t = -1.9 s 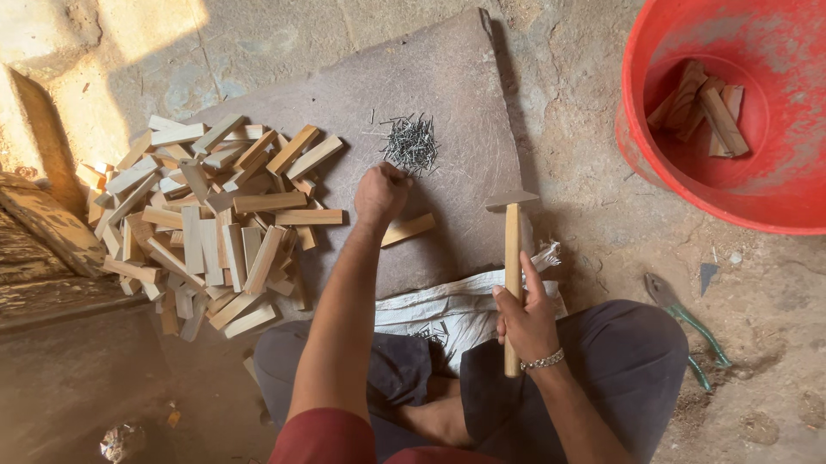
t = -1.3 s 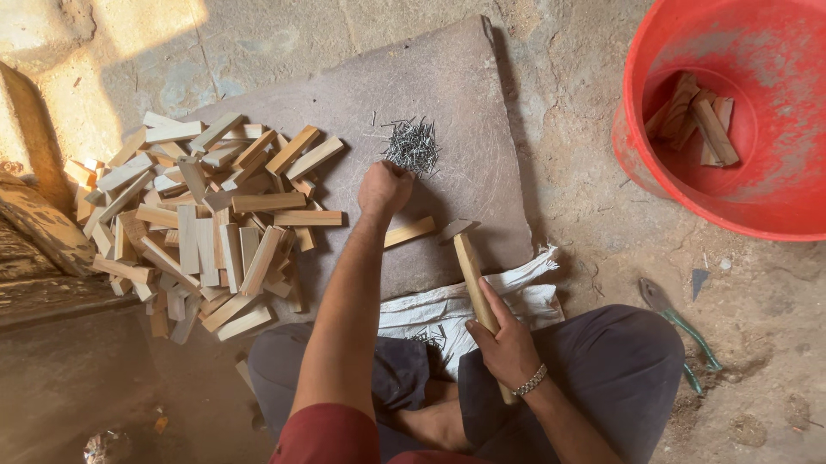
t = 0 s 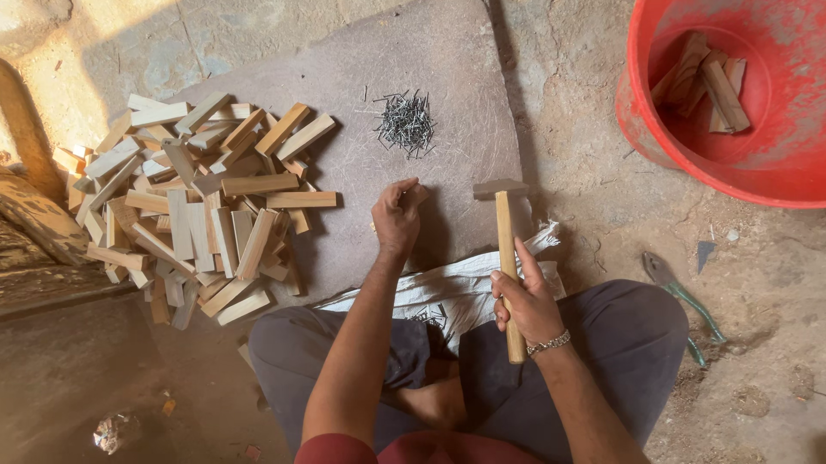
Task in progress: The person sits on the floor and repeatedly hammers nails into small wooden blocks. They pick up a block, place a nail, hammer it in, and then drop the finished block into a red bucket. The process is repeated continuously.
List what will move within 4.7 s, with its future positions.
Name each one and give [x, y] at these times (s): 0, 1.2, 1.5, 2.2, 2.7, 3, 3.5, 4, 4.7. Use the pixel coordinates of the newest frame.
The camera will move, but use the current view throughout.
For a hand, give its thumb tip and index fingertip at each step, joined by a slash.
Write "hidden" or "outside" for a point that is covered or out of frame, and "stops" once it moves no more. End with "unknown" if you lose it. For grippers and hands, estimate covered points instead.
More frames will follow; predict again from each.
wooden-handled hammer: [507, 251] [451, 227] [454, 218] [490, 260] [497, 274] [487, 285] [494, 272] stops
tan wooden block: [403, 206] [404, 216] [404, 214] [403, 212] [518, 129] [717, 66] [682, 90] stops
orange-brown wooden block: [302, 200] [302, 200] [302, 200] [302, 200] [302, 200] [302, 200] [302, 203] [405, 207] [405, 212]
left hand: [414, 189]/[415, 183] [428, 195]/[400, 167] [427, 195]/[395, 166] [412, 198]/[397, 178] [519, 164]/[506, 145] [541, 146]/[531, 132] [320, 214]/[333, 201] [406, 223]/[403, 204] [411, 172]/[405, 167]
right hand: [494, 276]/[515, 239] [457, 274]/[463, 234] [465, 275]/[470, 232] [478, 299]/[505, 254] [481, 295]/[484, 280] [472, 300]/[472, 284] [475, 292]/[475, 277] [480, 286]/[474, 274] [479, 282]/[475, 270]

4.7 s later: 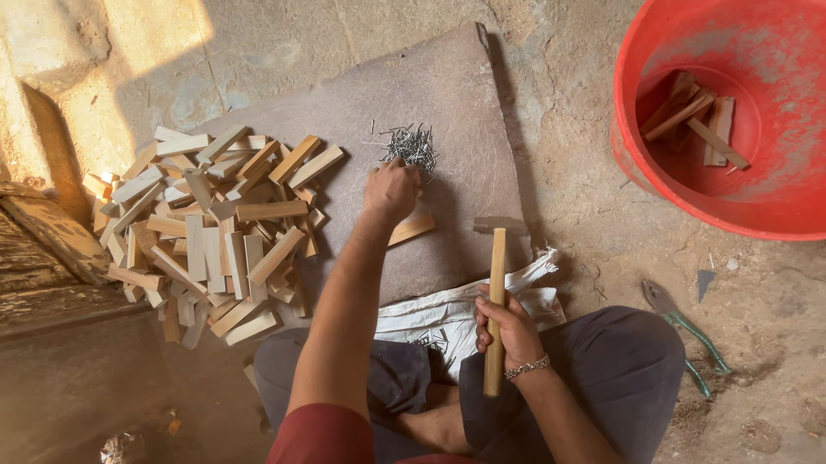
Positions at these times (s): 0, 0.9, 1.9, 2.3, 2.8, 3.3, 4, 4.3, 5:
wooden-handled hammer: [497, 284] [459, 279] [484, 291] [453, 259] [468, 259] [485, 259] [501, 270] [502, 265] [500, 256]
orange-brown wooden block: [410, 228] [410, 228] [392, 235] [393, 230] [400, 226] [393, 233] [407, 229] [409, 218] [399, 221]
left hand: [419, 192]/[413, 187] [409, 232]/[411, 230] [414, 219]/[414, 216] [420, 222]/[401, 196] [411, 223]/[383, 191] [415, 228]/[404, 203] [363, 230]/[360, 246] [410, 226]/[405, 219] [386, 168]/[386, 171]
right hand: [481, 299]/[478, 288] [448, 308]/[465, 279] [489, 321]/[478, 308] [460, 317]/[479, 278] [460, 311]/[482, 284] [479, 313]/[496, 297] [482, 307]/[489, 308] [483, 302]/[490, 305] [482, 295]/[490, 298]

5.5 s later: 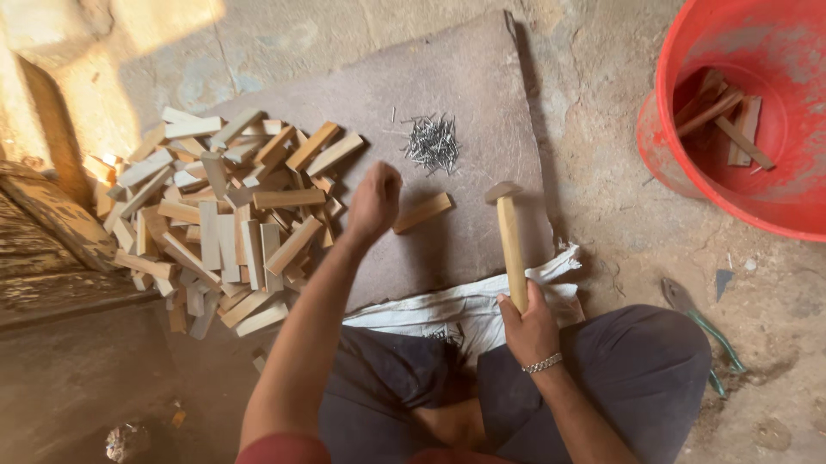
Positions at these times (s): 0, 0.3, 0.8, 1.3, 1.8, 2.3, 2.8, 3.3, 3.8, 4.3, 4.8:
wooden-handled hammer: [512, 251] [473, 259] [491, 265] [491, 263] [472, 253] [471, 237] [463, 248] [492, 276] [504, 295] [499, 256] [496, 257]
orange-brown wooden block: [422, 213] [422, 213] [410, 223] [407, 221] [410, 219] [413, 221] [416, 217] [393, 223] [715, 84] [752, 158] [752, 158]
pale wooden block: [336, 153] [336, 153] [336, 153] [336, 153] [336, 153] [336, 153] [336, 153] [336, 153] [336, 153] [340, 155] [404, 213]
left hand: [392, 177]/[394, 180] [413, 245]/[415, 235] [429, 210]/[429, 203] [431, 202]/[431, 200] [433, 210]/[411, 182] [431, 211]/[400, 178] [418, 210]/[402, 181] [393, 239]/[390, 211] [709, 143]/[662, 72] [330, 169]/[330, 157] [393, 212]/[407, 211]
right hand: [498, 294]/[514, 282] [477, 305]/[497, 281] [484, 314]/[493, 310] [483, 309]/[490, 300] [480, 304]/[495, 277] [477, 296]/[494, 263] [474, 295]/[489, 273] [490, 310]/[483, 313] [497, 305]/[483, 299] [494, 291]/[482, 287] [492, 290]/[481, 286]

